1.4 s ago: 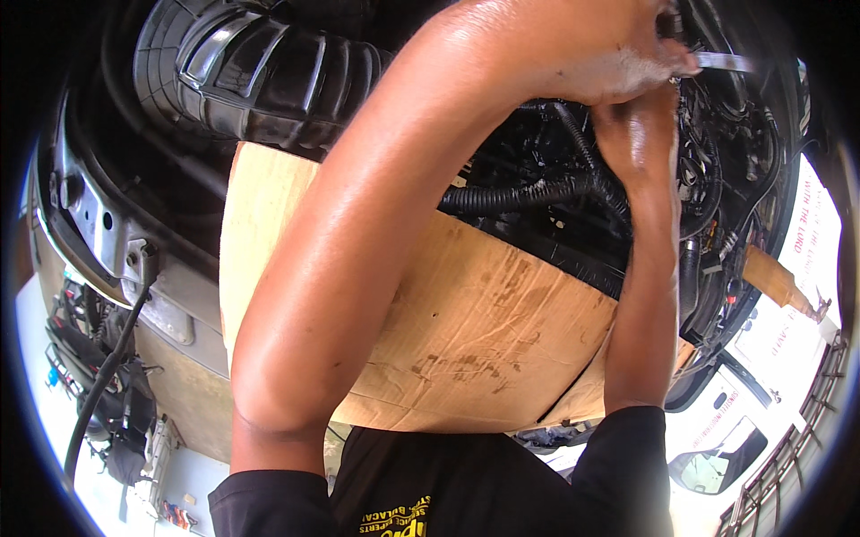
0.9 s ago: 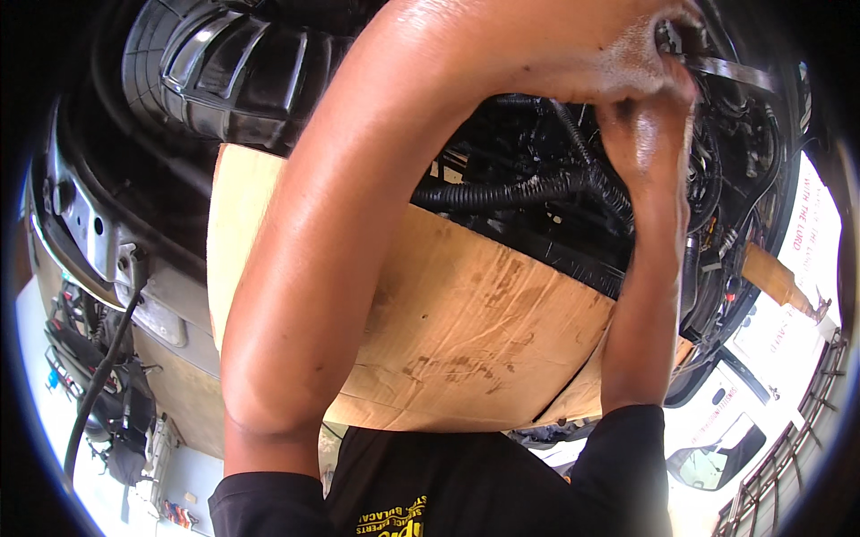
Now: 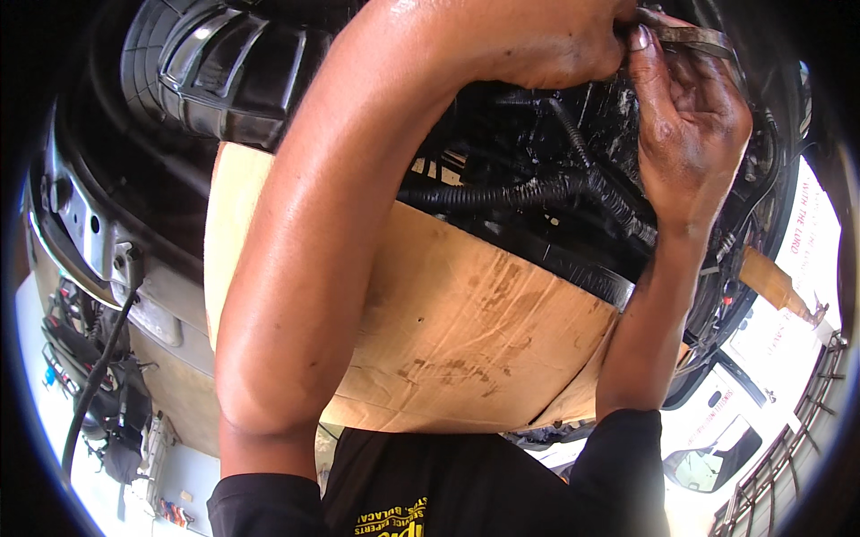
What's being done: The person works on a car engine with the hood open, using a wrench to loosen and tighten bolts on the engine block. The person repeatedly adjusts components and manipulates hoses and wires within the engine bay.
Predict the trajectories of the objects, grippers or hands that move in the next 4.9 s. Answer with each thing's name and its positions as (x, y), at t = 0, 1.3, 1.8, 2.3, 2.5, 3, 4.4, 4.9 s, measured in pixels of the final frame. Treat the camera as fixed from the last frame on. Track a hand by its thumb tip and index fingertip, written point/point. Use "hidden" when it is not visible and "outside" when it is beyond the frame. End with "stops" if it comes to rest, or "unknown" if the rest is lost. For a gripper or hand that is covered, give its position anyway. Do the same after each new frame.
long flat metal hand tool: (683, 36) (675, 97) (668, 70) (666, 68) (692, 84) hidden hidden hidden
left hand: (635, 37)/(633, 30) (607, 29)/(593, 26) (606, 33)/(602, 30) (613, 54)/(620, 52) (616, 62)/(624, 59) (592, 81)/(588, 74) (573, 43)/(522, 34) outside/(528, 4)
right hand: (641, 53)/(653, 25) (633, 97)/(626, 92) (637, 70)/(630, 60) (664, 68)/(656, 57) (687, 70)/(682, 48) (660, 40)/(664, 30) (690, 69)/(696, 58) (713, 92)/(717, 72)

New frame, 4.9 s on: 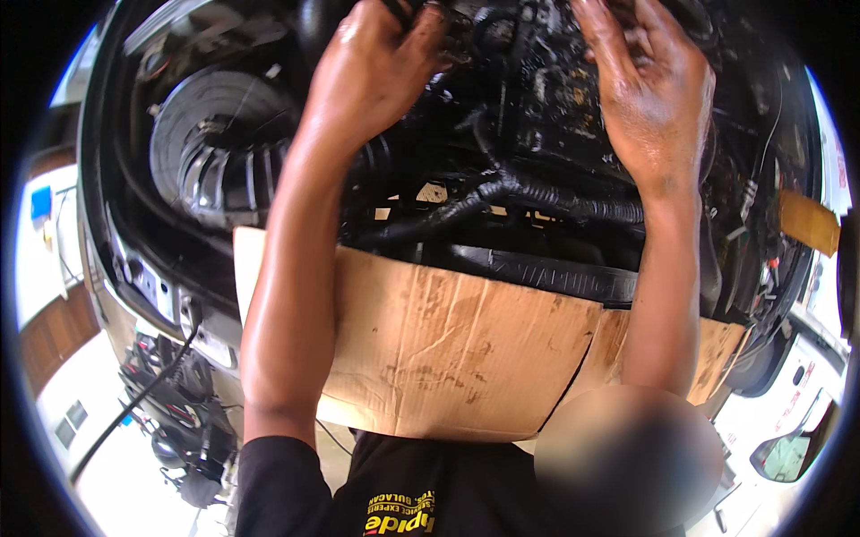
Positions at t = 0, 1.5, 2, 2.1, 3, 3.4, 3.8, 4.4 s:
long flat metal hand tool: hidden outside outside outside (440, 1) (426, 5) (522, 167) (467, 77)
left hand: (427, 18)/(401, 49) outside/(466, 15) outside/(476, 20) (509, 26)/(495, 38) (449, 50)/(448, 80) (444, 45)/(448, 72) (475, 135)/(480, 109) (462, 74)/(465, 60)
right hand: (577, 26)/outside (591, 24)/(600, 15) (568, 31)/(575, 16) (547, 44)/outside (576, 34)/(586, 4) (566, 39)/(578, 5) (573, 38)/(582, 10) (578, 36)/(586, 15)

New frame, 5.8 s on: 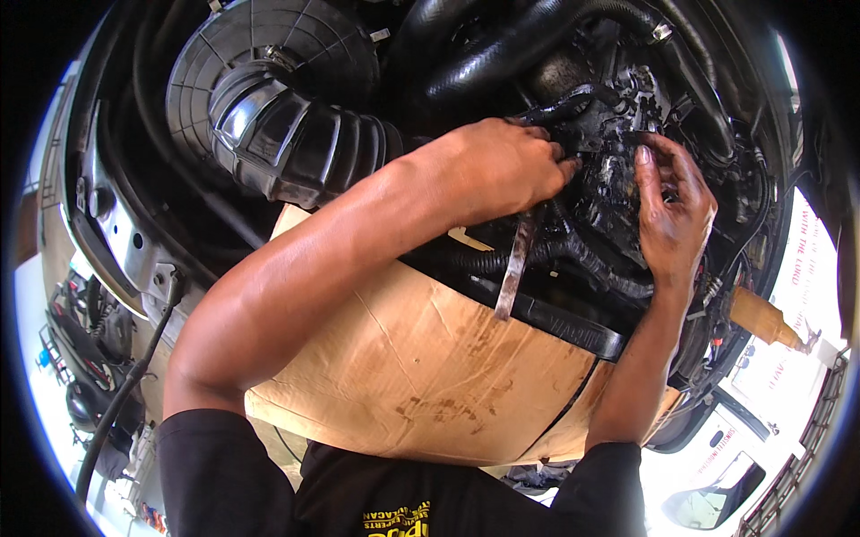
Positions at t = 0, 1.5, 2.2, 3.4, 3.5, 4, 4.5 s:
long flat metal hand tool: (524, 228) (683, 99) (695, 83) (679, 101) (697, 118) (689, 135) (715, 153)
left hand: (545, 182)/(559, 166) (645, 154)/(623, 110) (575, 125)/(583, 90) (563, 134)/(572, 100) stops
right hand: (640, 151)/(649, 135) (596, 157)/(623, 120) (632, 125)/(642, 111) (623, 126)/(630, 121) (627, 121)/(634, 120) (617, 145)/(626, 145) (675, 141)/(676, 140)

